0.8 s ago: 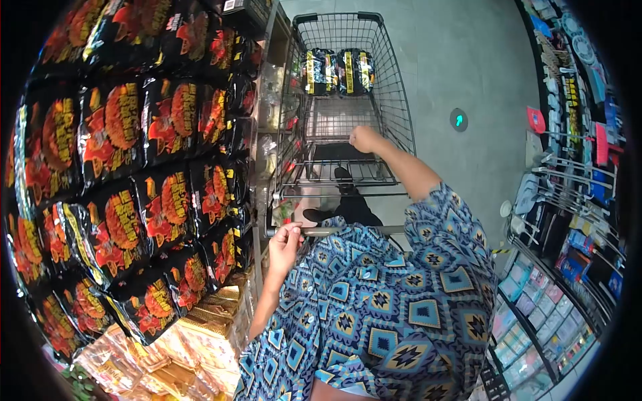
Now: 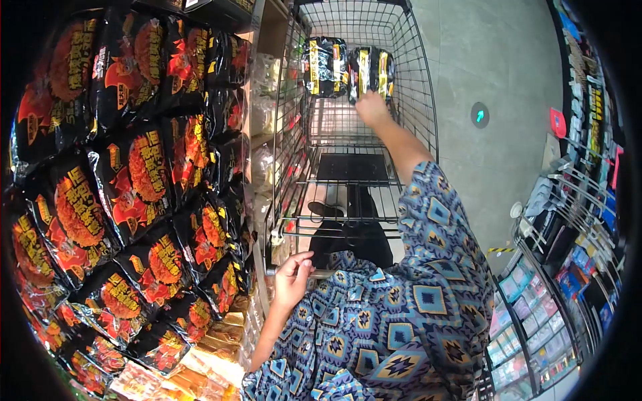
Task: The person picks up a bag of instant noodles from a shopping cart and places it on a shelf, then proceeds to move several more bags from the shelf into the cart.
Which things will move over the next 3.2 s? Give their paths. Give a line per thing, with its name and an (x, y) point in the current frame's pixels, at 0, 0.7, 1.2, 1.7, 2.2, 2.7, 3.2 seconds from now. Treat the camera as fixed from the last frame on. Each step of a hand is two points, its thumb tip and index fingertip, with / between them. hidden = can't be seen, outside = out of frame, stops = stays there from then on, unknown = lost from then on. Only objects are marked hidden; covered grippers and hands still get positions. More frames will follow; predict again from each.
black instant noodle multipack: (371, 73) (372, 101) (370, 104) (379, 118) (217, 311) (178, 353) (182, 369)
left hand: (308, 263)/(310, 255) (314, 265)/(315, 256) (311, 271)/(312, 262) (302, 281)/(304, 271) (223, 268)/(228, 249) (177, 305)/(191, 290) (195, 336)/(183, 319)
right hand: (364, 109)/(366, 109) (371, 106)/(379, 102) (378, 105)/(381, 104) (386, 108)/(391, 105) (259, 241)/(279, 234) (141, 368)/(145, 365) (147, 383)/(142, 381)

